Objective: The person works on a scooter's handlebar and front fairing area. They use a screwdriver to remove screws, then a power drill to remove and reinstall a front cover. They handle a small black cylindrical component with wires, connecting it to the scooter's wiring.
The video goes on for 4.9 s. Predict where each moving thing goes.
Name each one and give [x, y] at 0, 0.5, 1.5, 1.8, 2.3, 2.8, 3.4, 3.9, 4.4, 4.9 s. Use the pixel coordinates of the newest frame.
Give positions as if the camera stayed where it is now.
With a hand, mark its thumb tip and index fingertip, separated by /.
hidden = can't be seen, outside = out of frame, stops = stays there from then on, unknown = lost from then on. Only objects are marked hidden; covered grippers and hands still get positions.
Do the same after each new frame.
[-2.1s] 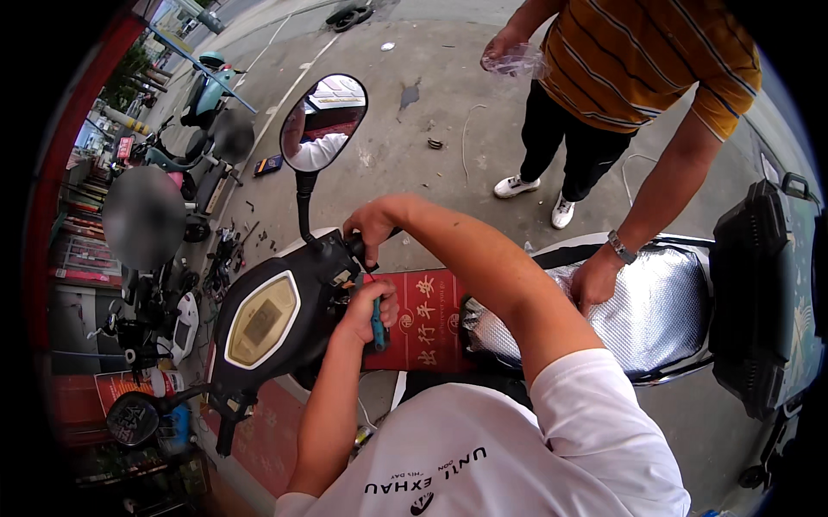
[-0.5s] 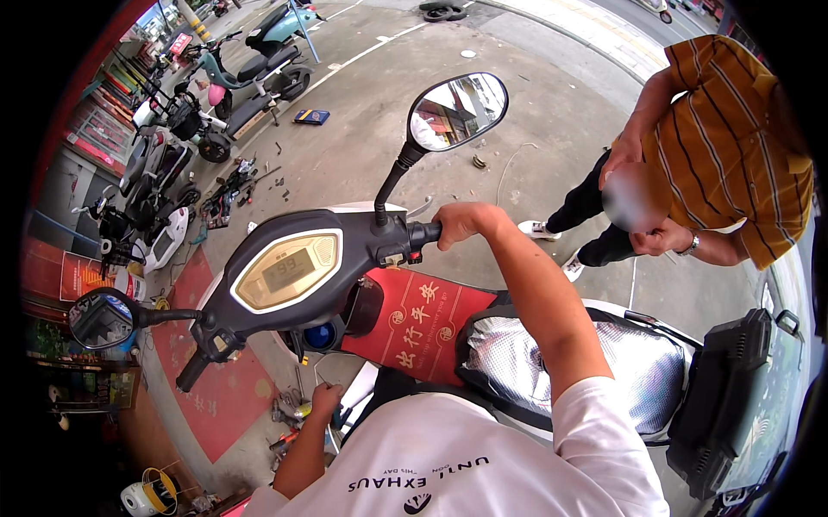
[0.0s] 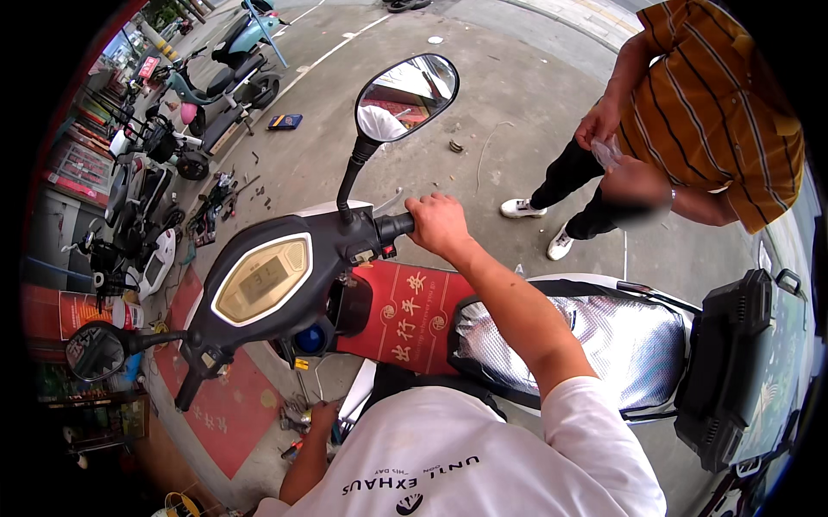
black cylindrical horn with wires: [545, 340] [545, 340] [545, 340] [545, 340] [545, 340] [545, 340] [545, 340] [545, 340] [553, 329] [442, 407]
left hand: [337, 403]/[337, 408] [340, 397]/[338, 402] [346, 404]/[344, 408] [345, 396]/[343, 401] [344, 404]/[343, 408] [344, 400]/[343, 404] [342, 401]/[340, 404] [329, 406]/[323, 408] [344, 363]/[341, 372] [327, 404]/[328, 403]
right hand: [415, 222]/[418, 214] [418, 221]/[422, 213] [414, 224]/[417, 215] [414, 224]/[418, 214] [414, 224]/[418, 214] [422, 233]/[414, 214] [410, 225]/[414, 215] [445, 253]/[450, 223] [540, 343]/[568, 317] [476, 419]/[430, 370]

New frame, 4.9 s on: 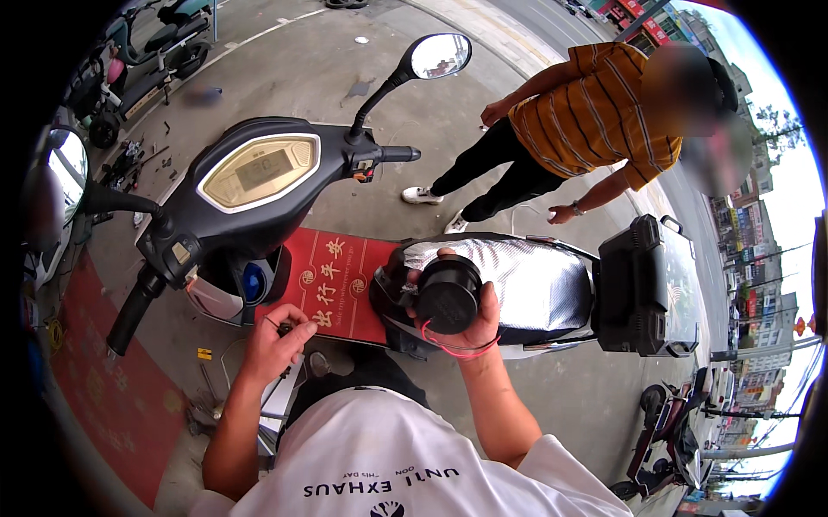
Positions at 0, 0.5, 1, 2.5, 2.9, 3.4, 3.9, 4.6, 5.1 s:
blue-handled screwdriver: [285, 331] [302, 335] [279, 340] [291, 333] [296, 333] [270, 457] [260, 412] hidden hidden
black cylindrical horn with wires: [448, 293] [412, 313] [384, 312] [355, 307] [352, 305] [358, 292] [366, 286] [407, 265] [343, 317]
left hand: [311, 324]/[307, 328] [345, 342]/[347, 326] [318, 337]/[322, 331] [319, 331]/[321, 323] [316, 332]/[310, 334] [267, 423]/[267, 435] [256, 390]/[264, 395] [290, 436]/[292, 440] [324, 495]/[326, 494]
right hand: [496, 278]/[443, 249] [452, 285]/[386, 282] [427, 286]/[367, 294] [375, 350]/[353, 314] [378, 304]/[349, 299] [374, 314]/[361, 276] [404, 290]/[369, 273] [438, 248]/[393, 262] [350, 290]/[332, 326]

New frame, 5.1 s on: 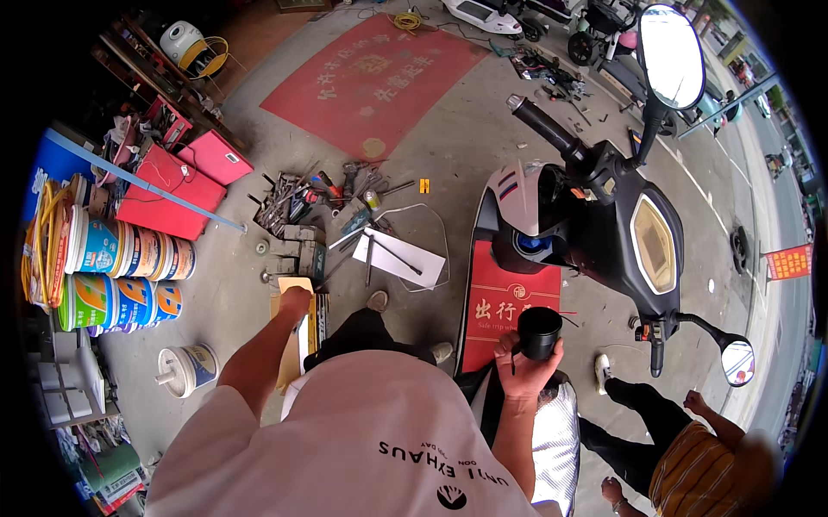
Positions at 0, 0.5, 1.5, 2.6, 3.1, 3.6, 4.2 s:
black cylindrical horn with wires: [538, 332] [466, 281] [509, 289] hidden [509, 281] stops
red and gray cordless drill: [351, 178] [351, 178] [351, 178] [357, 177] [339, 163] [406, 232] [524, 322]
left hand: [303, 297]/[303, 299] [296, 280]/[296, 296] [269, 314]/[266, 318] [292, 317]/[293, 322] [278, 357]/[283, 366] [318, 247]/[320, 252] [541, 234]/[553, 194]
right hand: [561, 336]/[527, 322] [500, 289]/[476, 283] [511, 303]/[533, 299] [355, 192]/[366, 190] [337, 174]/[346, 183] [394, 246]/[406, 258] [509, 310]/[515, 309]

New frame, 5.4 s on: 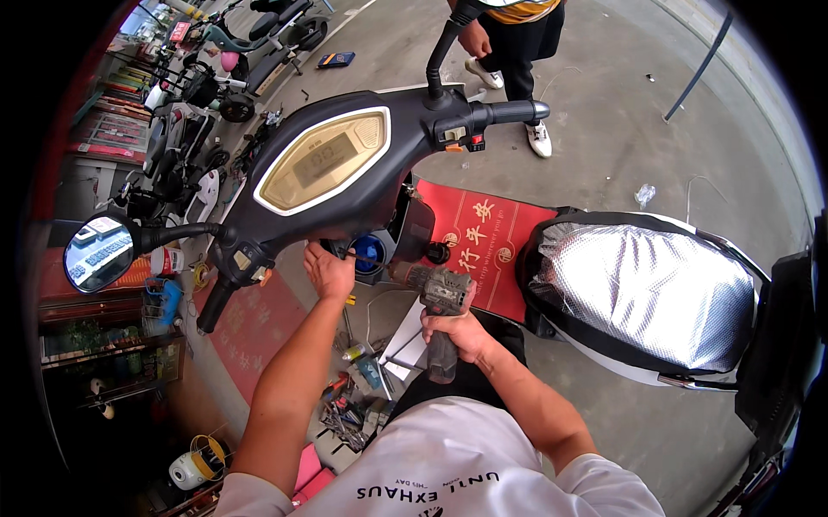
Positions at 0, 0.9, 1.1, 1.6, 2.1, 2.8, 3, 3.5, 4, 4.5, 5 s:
red and gray cordless drill: [442, 304] [446, 296] [443, 293] [490, 308] [529, 253] [449, 217] [452, 231] [457, 213] [454, 191] stops
scooter handlebar with dashboard and mirrors: [323, 160] [323, 160] [323, 160] [323, 160] [323, 160] [365, 174] [373, 168] [332, 172] [320, 177] [316, 182] [305, 186]
left hand: [352, 251]/[317, 241] [352, 254]/[316, 237] [353, 256]/[316, 237] [348, 283]/[360, 284] [189, 318]/[194, 310] [283, 385]/[301, 391] [289, 390]/[309, 398] [273, 392]/[291, 397] [273, 390]/[293, 393] [277, 385]/[296, 388] [276, 383]/[293, 384]
right hand: [425, 324]/[424, 315] [433, 321]/[430, 306] [433, 319]/[429, 301] [496, 338]/[482, 317] [513, 271]/[510, 264] [444, 232]/[441, 227] [446, 241]/[439, 235] [453, 227]/[444, 226] [458, 214]/[455, 208] stops

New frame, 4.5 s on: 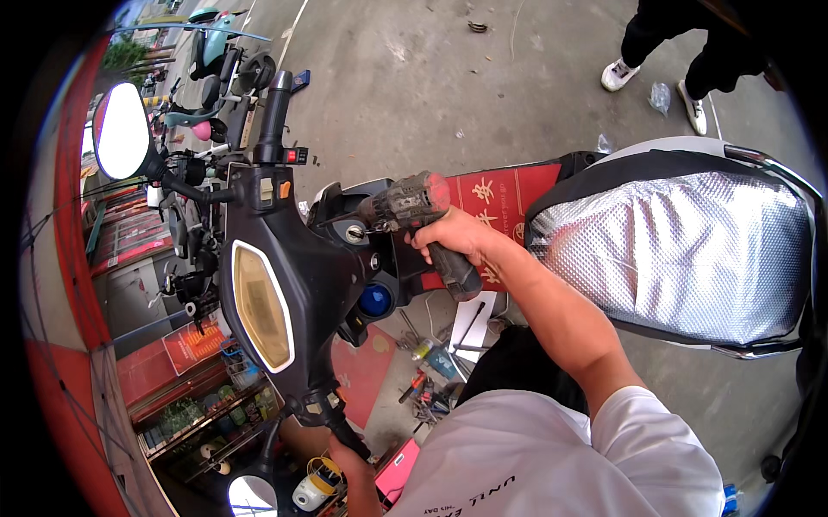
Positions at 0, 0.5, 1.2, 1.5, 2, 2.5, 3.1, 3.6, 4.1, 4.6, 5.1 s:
red and gray cordless drill: [417, 212] [422, 215] [427, 217] [476, 260] [491, 281] [505, 250] [504, 266] [503, 279] stops
left hand: [331, 432]/[347, 430] [331, 430]/[345, 427] [337, 431]/[347, 436] [399, 376]/[411, 376] [458, 276]/[460, 271] [460, 287]/[460, 284] [492, 455]/[494, 455] [502, 440]/[504, 440] [474, 440]/[479, 440] [382, 373]/[382, 366] [337, 367]/[340, 366]
right hand: [418, 244]/[416, 238] [418, 249]/[416, 245] [423, 254]/[418, 249] [468, 299]/[458, 282] [509, 301]/[508, 273] [482, 260]/[484, 243] [344, 200]/[348, 203] [301, 188]/[302, 198] [463, 214]/[470, 218] [539, 311]/[545, 318] [344, 347]/[333, 332]

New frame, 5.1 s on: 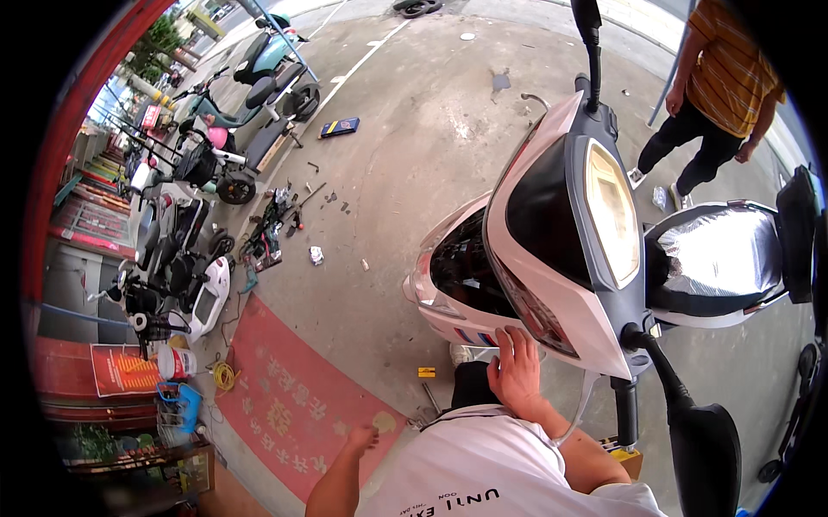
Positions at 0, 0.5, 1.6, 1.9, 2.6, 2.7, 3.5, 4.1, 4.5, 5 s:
scooter handlebar with dashboard and mirrors: [612, 213] [612, 213] [612, 213] [612, 213] [603, 300] [606, 327] [624, 201] stops
left hand: [376, 429]/[377, 429] [357, 298]/[359, 300] [454, 274]/[448, 272] [474, 215]/[475, 210] [532, 170]/[545, 173] [532, 168]/[544, 172] [537, 177]/[548, 185] [552, 204]/[560, 182] [555, 206]/[565, 178] [553, 206]/[556, 181]
right hand: [504, 358]/[508, 331] [502, 275]/[517, 268] [516, 230]/[546, 232] [497, 273]/[519, 278] [559, 439]/[571, 433] [548, 429]/[560, 426] [586, 292]/[600, 302] [655, 422]/[675, 438] [621, 363]/[645, 371] [512, 273]/[543, 274]

